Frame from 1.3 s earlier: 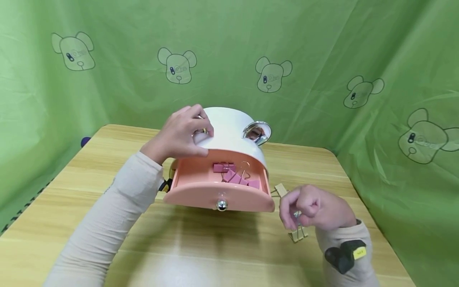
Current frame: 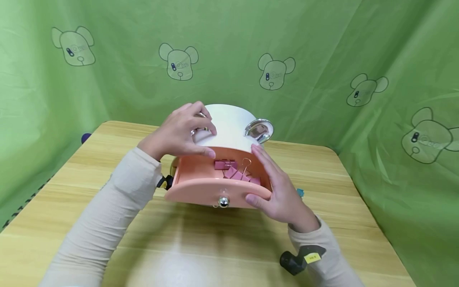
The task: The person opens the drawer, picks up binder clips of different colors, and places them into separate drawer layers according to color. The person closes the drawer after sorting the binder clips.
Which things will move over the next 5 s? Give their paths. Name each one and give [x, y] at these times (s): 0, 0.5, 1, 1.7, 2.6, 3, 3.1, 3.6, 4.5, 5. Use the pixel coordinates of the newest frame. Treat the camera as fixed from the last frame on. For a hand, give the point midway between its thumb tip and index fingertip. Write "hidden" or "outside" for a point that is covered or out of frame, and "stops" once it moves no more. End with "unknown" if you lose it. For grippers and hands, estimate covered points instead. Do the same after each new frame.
pink drawer with silver knob: [222, 185] [221, 178] [222, 175] [222, 171] [223, 167] [223, 165] [223, 164] [223, 161] [227, 160] [227, 160]
right hand: [260, 170] [258, 165] [259, 164] [258, 161] [258, 158] [260, 157] [260, 157] [262, 156] [261, 173] [230, 190]

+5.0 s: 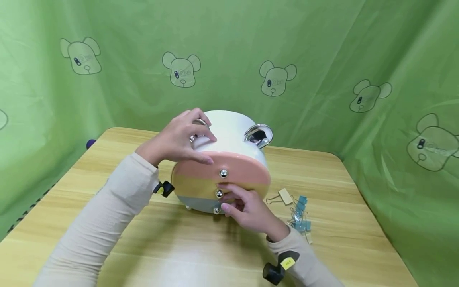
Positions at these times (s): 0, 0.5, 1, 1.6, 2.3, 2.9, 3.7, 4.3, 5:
left hand: [224, 153] [225, 152] [224, 153] [225, 150] [228, 144] [229, 143] unknown
right hand: [230, 196] [227, 198] [228, 205] [228, 208] [231, 202] [231, 201] [231, 210] [232, 220] [254, 210]

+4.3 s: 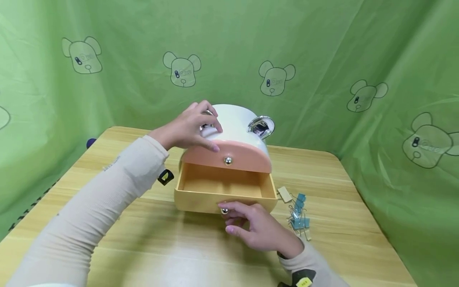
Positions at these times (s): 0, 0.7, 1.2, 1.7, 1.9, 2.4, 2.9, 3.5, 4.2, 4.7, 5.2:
right hand: [233, 216] [254, 206] [278, 191] [294, 175] [295, 173] [293, 173] [296, 178] [295, 185] [295, 196] stops

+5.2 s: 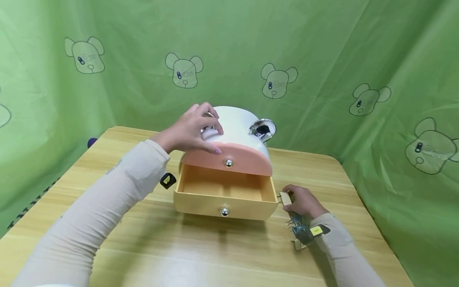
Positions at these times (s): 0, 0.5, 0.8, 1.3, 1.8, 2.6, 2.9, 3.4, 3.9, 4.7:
pale yellow binder clip: [285, 199] [285, 198] [285, 196] [285, 194] [284, 194] [284, 194] [285, 191] [288, 189] [292, 186] [297, 183]
right hand: [293, 199] [292, 198] [292, 196] [292, 193] [291, 193] [292, 193] [292, 190] [295, 188] [300, 184] [304, 182]

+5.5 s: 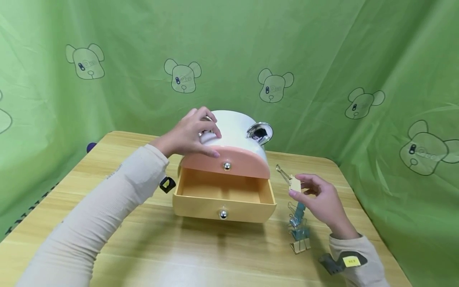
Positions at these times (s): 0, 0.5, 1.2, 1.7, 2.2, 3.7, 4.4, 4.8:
pale yellow binder clip: [295, 185] [292, 186] [284, 189] [277, 192] [275, 192] [268, 192] [264, 191] [263, 191]
right hand: [302, 184] [300, 185] [291, 188] [285, 191] [282, 190] [276, 191] [273, 190] [272, 190]

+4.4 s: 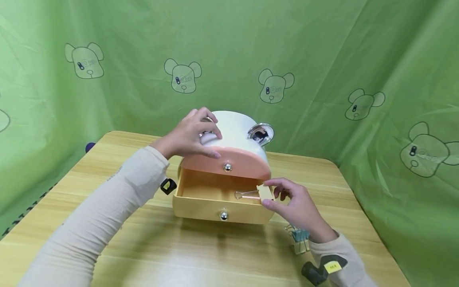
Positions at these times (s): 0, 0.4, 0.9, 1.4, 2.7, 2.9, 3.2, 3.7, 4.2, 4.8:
pale yellow binder clip: [265, 193] [264, 192] [263, 193] [262, 194] [253, 184] stops
right hand: [274, 192] [273, 191] [272, 192] [273, 193] [276, 190] [279, 190] [284, 190] [290, 195] [294, 206] [298, 217]

